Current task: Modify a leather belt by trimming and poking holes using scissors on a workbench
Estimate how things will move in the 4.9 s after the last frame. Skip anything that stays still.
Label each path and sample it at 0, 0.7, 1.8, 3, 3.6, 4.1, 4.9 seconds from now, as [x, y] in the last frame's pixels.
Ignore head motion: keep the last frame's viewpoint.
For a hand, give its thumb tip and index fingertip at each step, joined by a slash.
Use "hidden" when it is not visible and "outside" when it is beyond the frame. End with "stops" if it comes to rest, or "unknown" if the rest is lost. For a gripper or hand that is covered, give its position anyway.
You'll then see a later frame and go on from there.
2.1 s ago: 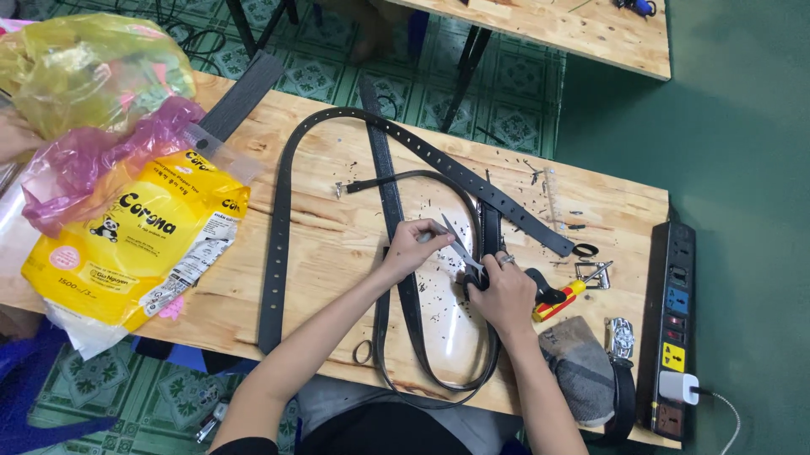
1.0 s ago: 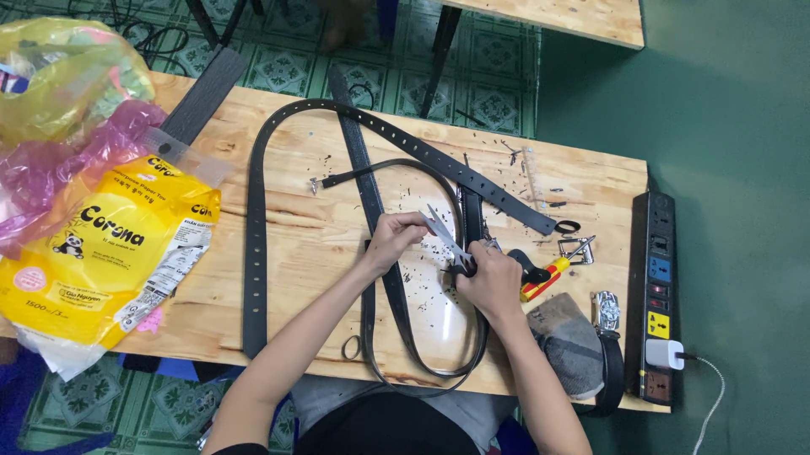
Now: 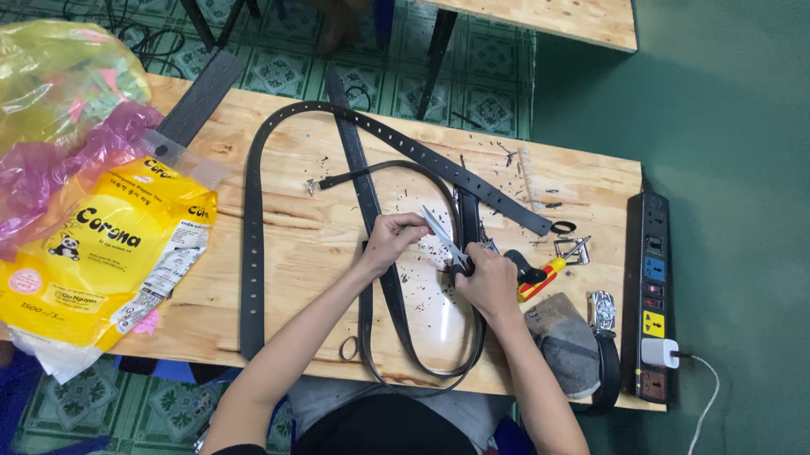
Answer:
small leather scrap: [427, 225] [426, 223] [414, 213] [421, 217] stops
left hand: [429, 228]/[432, 227] [431, 226]/[430, 226] [418, 211]/[419, 212] [424, 220]/[424, 213] stops

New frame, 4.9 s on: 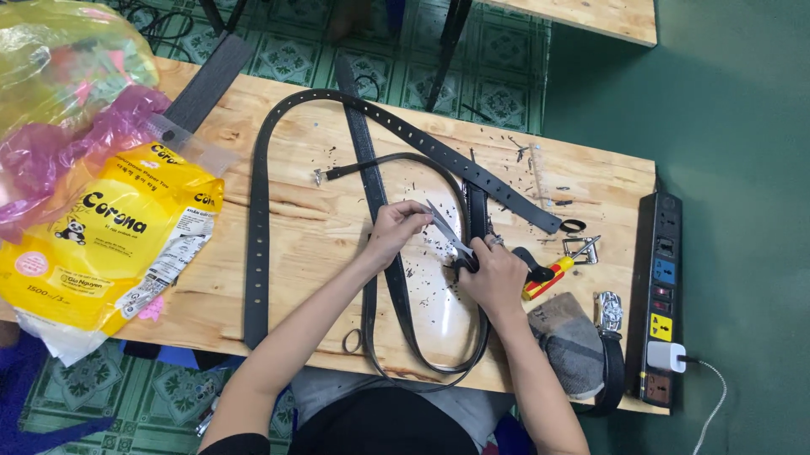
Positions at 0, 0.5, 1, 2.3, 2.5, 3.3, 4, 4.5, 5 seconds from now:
small leather scrap: [432, 214] [433, 213] [430, 210] [430, 209] [430, 209] [429, 212] [412, 191] [418, 203] [421, 202]
left hand: [434, 216]/[434, 213] [436, 215]/[437, 213] [434, 212]/[432, 210] [433, 212]/[433, 211] [433, 212]/[432, 211] [432, 214]/[431, 213] [408, 196]/[413, 191] [411, 199]/[419, 196] [416, 205]/[420, 195]

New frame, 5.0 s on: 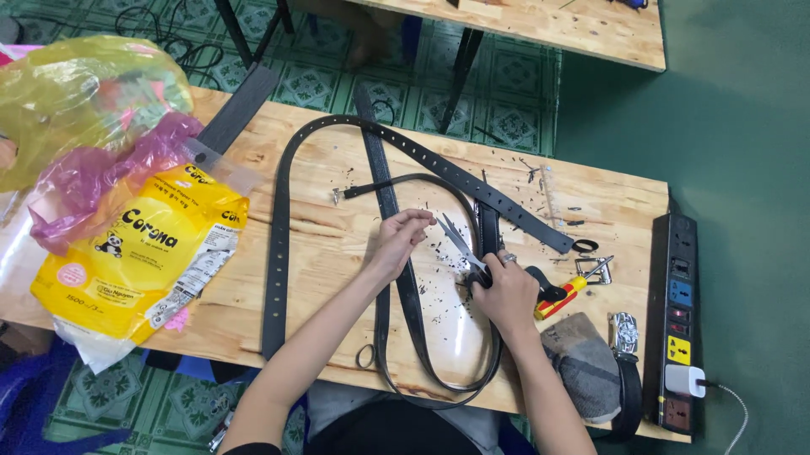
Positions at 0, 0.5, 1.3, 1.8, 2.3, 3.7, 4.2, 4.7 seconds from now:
small leather scrap: [433, 220] [435, 218] [441, 233] stops
left hand: [428, 223]/[431, 213] [432, 223]/[434, 212] [448, 237]/[443, 213] stops

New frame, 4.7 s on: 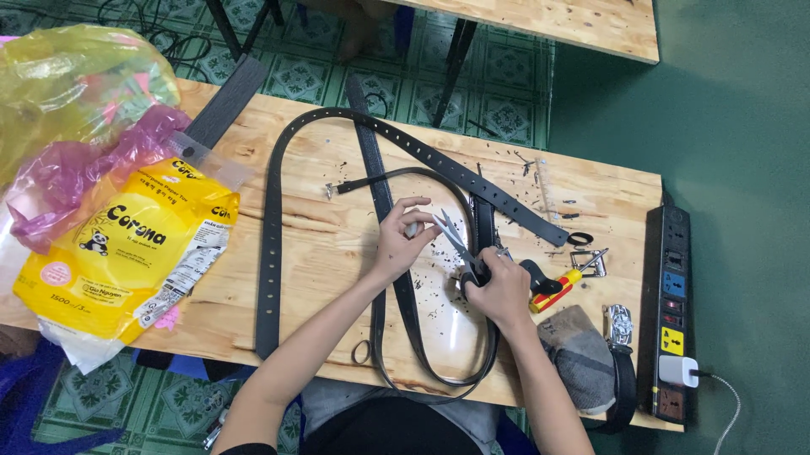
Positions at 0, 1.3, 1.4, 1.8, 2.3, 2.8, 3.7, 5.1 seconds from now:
left hand: [442, 226]/[433, 207] [442, 228]/[430, 206] [443, 229]/[430, 206] [443, 230]/[429, 206] [443, 228]/[432, 206] [443, 229]/[431, 206] [443, 229]/[431, 202] [412, 225]/[428, 196]

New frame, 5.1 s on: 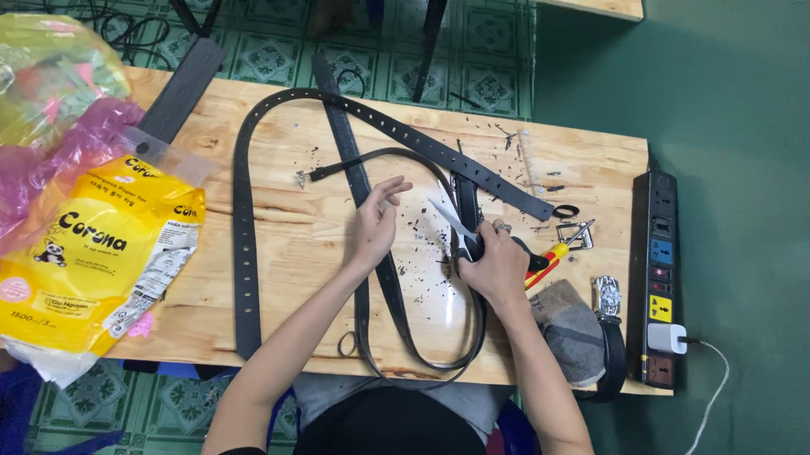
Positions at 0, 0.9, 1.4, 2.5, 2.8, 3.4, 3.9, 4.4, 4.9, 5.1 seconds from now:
left hand: [391, 211]/[405, 179] [423, 212]/[418, 192] [385, 185]/[377, 173] [409, 199]/[413, 190] [410, 203]/[412, 191] [417, 207]/[408, 188] [417, 207]/[401, 189] [419, 208]/[400, 186] [417, 208]/[398, 179] [416, 208]/[396, 181]
right hand: [463, 259]/[476, 238] [463, 264]/[469, 236] [465, 259]/[473, 236] [467, 261]/[473, 237] [468, 259]/[475, 239] [463, 263]/[466, 240] [466, 262]/[461, 238] [467, 258]/[458, 233] stops

